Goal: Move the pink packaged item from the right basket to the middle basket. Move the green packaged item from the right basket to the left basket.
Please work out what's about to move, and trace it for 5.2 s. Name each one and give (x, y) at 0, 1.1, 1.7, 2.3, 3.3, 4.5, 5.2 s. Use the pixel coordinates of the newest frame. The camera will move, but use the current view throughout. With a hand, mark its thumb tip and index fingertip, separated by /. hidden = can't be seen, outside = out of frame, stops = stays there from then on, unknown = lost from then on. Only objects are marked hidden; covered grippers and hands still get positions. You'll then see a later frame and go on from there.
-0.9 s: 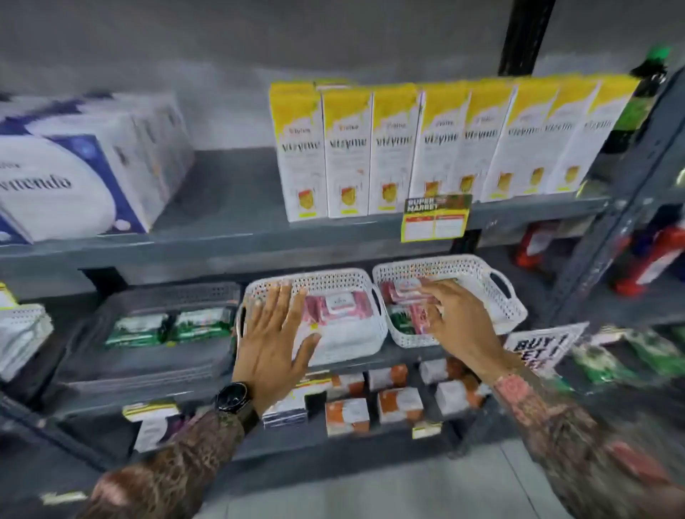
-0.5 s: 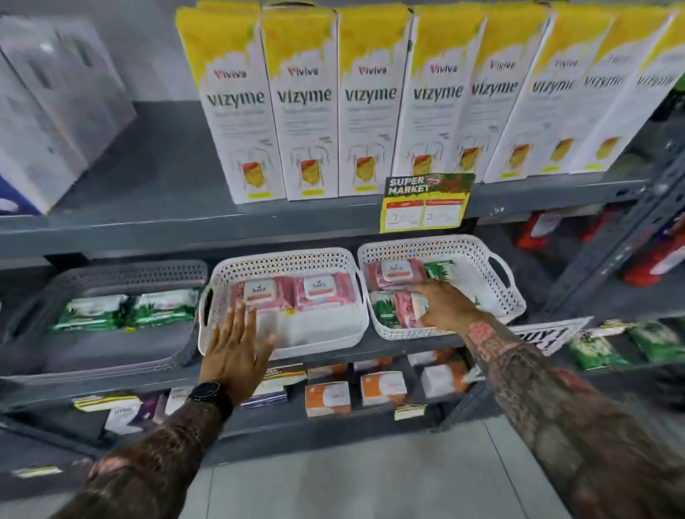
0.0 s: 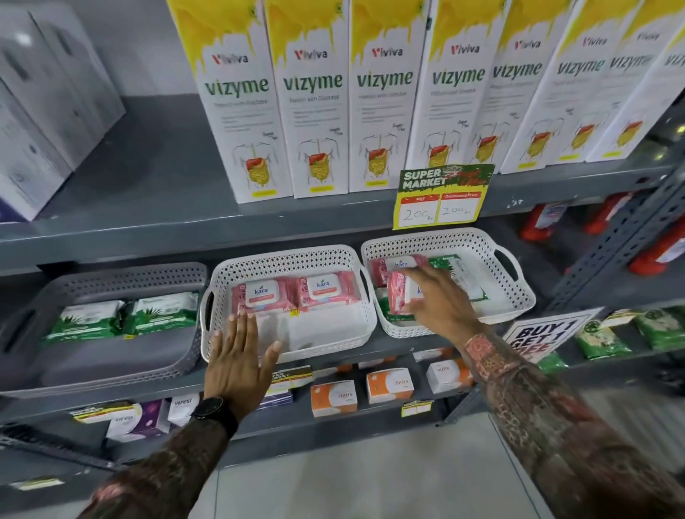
pink wipes pack: (406, 292) (267, 326) stops
pink wipes pack: (397, 268) (386, 270) (377, 246) (325, 313) (331, 312) stops
green and white wipes pack: (390, 308) (390, 308) (390, 308) (390, 308) (222, 281) (92, 341) (92, 341)
left hand: (275, 345)/(248, 314) (292, 335)/(269, 308) (293, 336)/(271, 311) (293, 337)/(271, 310) (151, 343)/(135, 314) (202, 331)/(189, 301) (300, 335)/(284, 305)
right hand: (409, 308)/(400, 266) (396, 277)/(386, 246) (387, 267)/(383, 229) (322, 320)/(322, 280) (245, 298)/(227, 250) (248, 302)/(253, 258) (430, 281)/(453, 266)

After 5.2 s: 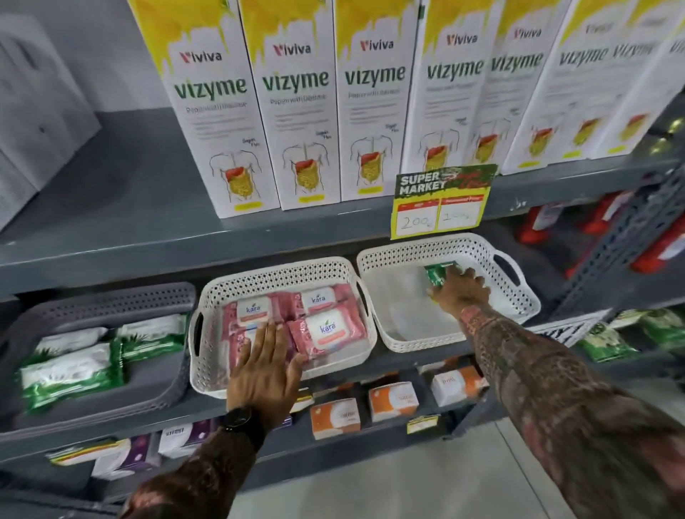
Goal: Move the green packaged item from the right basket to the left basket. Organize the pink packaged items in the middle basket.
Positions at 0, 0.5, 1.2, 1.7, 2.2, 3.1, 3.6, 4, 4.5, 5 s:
pink wipes pack: (327, 329) (327, 329) (327, 329) (327, 329) (327, 329) (327, 329) (319, 333) (319, 335) (318, 340) (318, 343)
green and white wipes pack: (72, 375) (72, 375) (72, 375) (75, 372) (52, 399) (42, 401) stops
green and white wipes pack: (447, 278) (395, 255) (116, 361) (135, 367) (129, 382) (135, 382) stops
left hand: (296, 355)/(278, 324) (289, 350)/(271, 316) (39, 410)/(26, 382) (63, 408)/(65, 357) (34, 418)/(47, 379) (80, 346)/(85, 319) (262, 359)/(265, 318) (266, 367)/(268, 326) (274, 320)/(261, 304) (278, 324)/(258, 300)
right hand: (430, 290)/(453, 273) (399, 278)/(404, 248) (136, 372)/(111, 347) (145, 381)/(123, 344) (120, 399)/(121, 363) (100, 361)/(113, 311) (326, 349)/(305, 309) (331, 351)/(316, 314) (290, 324)/(308, 292) (292, 329)/(307, 294)

